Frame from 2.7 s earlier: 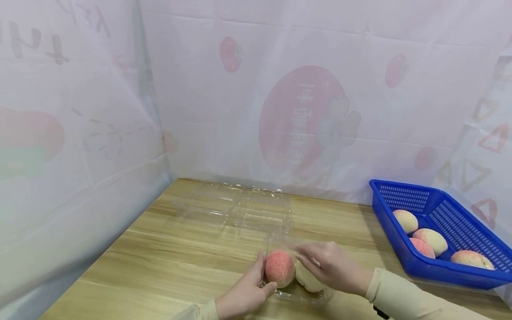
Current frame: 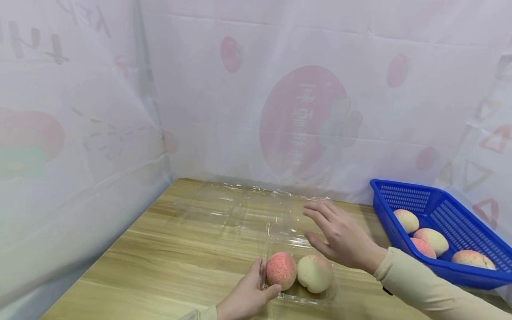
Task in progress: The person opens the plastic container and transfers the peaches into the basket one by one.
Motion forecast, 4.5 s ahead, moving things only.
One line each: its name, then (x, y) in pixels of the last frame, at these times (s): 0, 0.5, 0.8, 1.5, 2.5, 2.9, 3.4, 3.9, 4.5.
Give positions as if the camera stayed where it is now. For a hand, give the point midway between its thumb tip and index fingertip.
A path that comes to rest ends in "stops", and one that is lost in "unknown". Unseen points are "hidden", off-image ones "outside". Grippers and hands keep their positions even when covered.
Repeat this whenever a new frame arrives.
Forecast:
pink peach: (282, 270) (282, 270) (282, 270) (282, 270) (280, 271) (281, 272) (282, 267) (290, 255) (299, 249)
right hand: (296, 221) (297, 243) (293, 250) (277, 263) (272, 270) (272, 271) (274, 267) (281, 256) (292, 247)

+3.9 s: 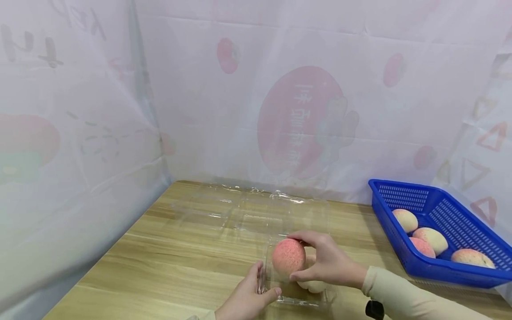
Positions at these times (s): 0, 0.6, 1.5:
pink peach: (289, 257) (298, 250) (340, 213)
right hand: (280, 258) (291, 249) (331, 213)

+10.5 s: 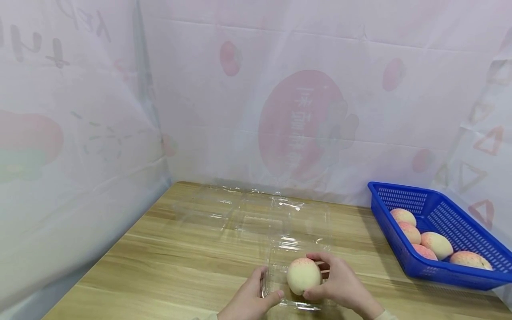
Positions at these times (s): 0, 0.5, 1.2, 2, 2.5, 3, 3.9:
pale yellow peach: (304, 276) (306, 271) (307, 269) (307, 266) (313, 260) (324, 251) (379, 229)
right hand: (297, 274) (298, 268) (300, 265) (302, 261) (308, 255) (320, 248) (375, 225)

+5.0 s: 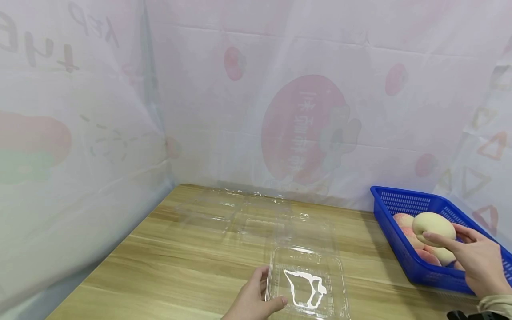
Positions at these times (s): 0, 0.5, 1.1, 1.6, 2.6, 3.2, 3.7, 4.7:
pale yellow peach: (434, 230) (435, 237) (430, 239) (426, 239) (422, 237) stops
right hand: (434, 226) (433, 232) (428, 233) (421, 233) (425, 231) (425, 225) (399, 226) (358, 235)

